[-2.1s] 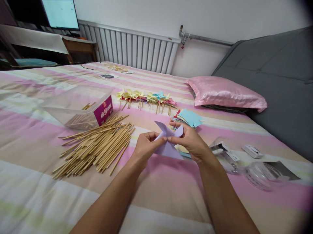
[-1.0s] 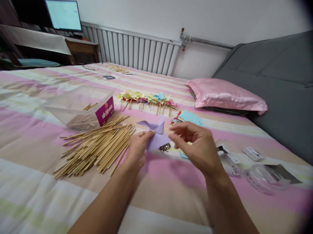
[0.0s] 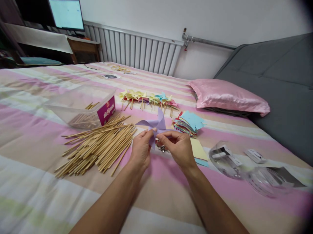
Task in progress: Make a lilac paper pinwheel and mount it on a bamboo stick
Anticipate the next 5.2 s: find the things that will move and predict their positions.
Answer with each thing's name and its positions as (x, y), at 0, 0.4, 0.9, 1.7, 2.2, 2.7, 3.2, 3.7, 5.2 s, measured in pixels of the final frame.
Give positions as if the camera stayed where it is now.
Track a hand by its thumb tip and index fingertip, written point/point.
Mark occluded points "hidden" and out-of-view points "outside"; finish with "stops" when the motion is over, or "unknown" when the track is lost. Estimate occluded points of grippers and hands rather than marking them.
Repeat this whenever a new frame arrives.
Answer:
left hand: (159, 130)/(156, 132) (161, 130)/(159, 131) (162, 130)/(161, 130) (158, 130)/(157, 133) (159, 131)/(157, 133) (161, 130)/(159, 133) (163, 130)/(160, 135) (165, 131)/(163, 135) (155, 130)/(155, 132)
right hand: (157, 136)/(156, 138) (163, 132)/(161, 134) (163, 131)/(162, 134) (162, 132)/(165, 133) (160, 136)/(160, 130) (163, 133)/(160, 127) (167, 132)/(164, 131) (168, 131)/(165, 132) (166, 141)/(165, 143)

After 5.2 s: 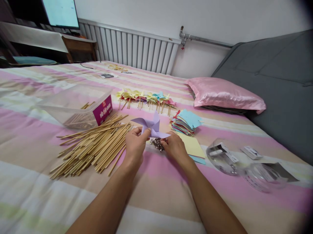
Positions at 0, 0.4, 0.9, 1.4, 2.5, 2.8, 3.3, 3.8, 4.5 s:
lilac paper pinwheel: (151, 128) (151, 128) (150, 127) (151, 128) (153, 127) (156, 128) (157, 128) stops
silver thumbtack: hidden hidden hidden hidden (172, 126) (164, 129) (161, 131) stops
left hand: (152, 129)/(151, 131) (151, 129)/(151, 131) (151, 129)/(150, 130) (151, 129)/(150, 131) (153, 129)/(152, 133) (157, 131)/(155, 135) (158, 131)/(156, 135) (163, 130)/(157, 138) (161, 130)/(155, 139)
right hand: (163, 140)/(162, 142) (167, 137)/(166, 138) (168, 140)/(167, 140) (168, 146)/(163, 142) (174, 124)/(172, 119) (166, 130)/(162, 124) (164, 131)/(163, 131) (161, 133)/(159, 132) (161, 132)/(160, 134)

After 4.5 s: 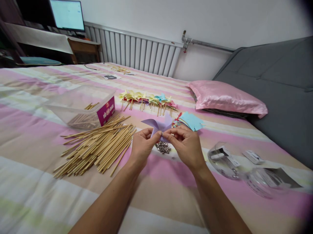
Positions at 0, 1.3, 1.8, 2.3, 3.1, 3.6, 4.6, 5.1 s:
lilac paper pinwheel: (161, 127) (162, 129) (163, 130) (163, 130) (165, 131) (166, 134) (170, 133) (170, 133)
left hand: (165, 132)/(158, 140) (164, 133)/(162, 135) (164, 133)/(163, 135) (164, 134)/(163, 136) (167, 136)/(164, 139) (168, 136)/(165, 138) (118, 136)/(119, 139) (123, 123)/(123, 124)
right hand: (165, 134)/(163, 136) (164, 133)/(162, 127) (163, 133)/(161, 129) (163, 133)/(161, 129) (165, 133)/(163, 131) (164, 135)/(164, 133) (167, 133)/(166, 131) (167, 133)/(166, 131)

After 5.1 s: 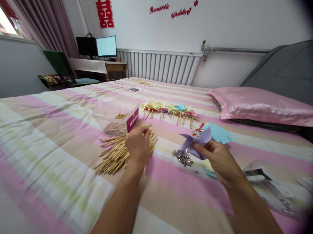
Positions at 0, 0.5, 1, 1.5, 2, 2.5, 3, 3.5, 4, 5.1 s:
lilac paper pinwheel: (195, 142) (196, 141) (198, 141) (219, 142) (206, 152) (198, 151) (197, 151) (198, 150) (195, 150) (190, 151)
bamboo stick: (146, 127) (163, 156) (163, 161) (174, 137) (184, 142) stops
left hand: (149, 130)/(148, 131) (144, 134)/(146, 128) (160, 158)/(166, 158) (176, 140)/(178, 137) (181, 146)/(185, 146) (179, 146)/(184, 146) (179, 146)/(184, 144) (177, 145)/(182, 143) (177, 147)/(182, 143) (177, 148)/(181, 143)
right hand: (193, 143)/(191, 140) (193, 142)/(191, 140) (195, 142)/(193, 139) (216, 144)/(213, 142) (202, 147)/(202, 146) (200, 148)/(199, 145) (198, 148)/(198, 146) (200, 148)/(201, 145) (198, 148)/(198, 146) (194, 149)/(195, 147)

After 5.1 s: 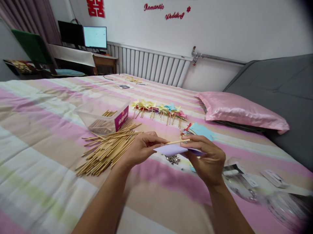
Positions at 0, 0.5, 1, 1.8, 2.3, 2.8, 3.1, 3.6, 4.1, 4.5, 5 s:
left hand: (166, 147)/(170, 143) (166, 147)/(170, 145) (166, 147)/(170, 146) (166, 147)/(170, 145) (166, 147)/(169, 147) (166, 146)/(169, 146) (166, 149)/(170, 146) (166, 147)/(170, 146) (164, 147)/(169, 148) (167, 149)/(174, 149) (168, 149)/(171, 149)

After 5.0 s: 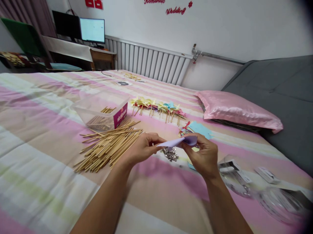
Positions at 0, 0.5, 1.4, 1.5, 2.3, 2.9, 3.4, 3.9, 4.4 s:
lilac paper pinwheel: (178, 142) (180, 131) (187, 134) (188, 134) (180, 127) (169, 128) (155, 127) (160, 137) (162, 140)
bamboo stick: (167, 139) (166, 137) (172, 143) (173, 142) (167, 136) (159, 142) (148, 152) (151, 163) (153, 166)
silver thumbtack: hidden (180, 131) hidden hidden (180, 127) (170, 128) (155, 127) (160, 137) (162, 140)
left hand: (167, 146)/(170, 146) (163, 140)/(165, 143) (171, 145)/(170, 150) (171, 145)/(170, 150) (168, 139)/(167, 144) (155, 153)/(157, 154) (147, 164)/(148, 165) (148, 182)/(150, 181) (149, 184)/(151, 183)
right hand: (180, 141)/(182, 138) (194, 131)/(189, 128) (186, 134)/(188, 133) (187, 134)/(188, 133) (194, 129)/(191, 130) (179, 178)/(180, 173) (181, 195)/(178, 197) (185, 195)/(181, 197) (184, 196)/(180, 197)

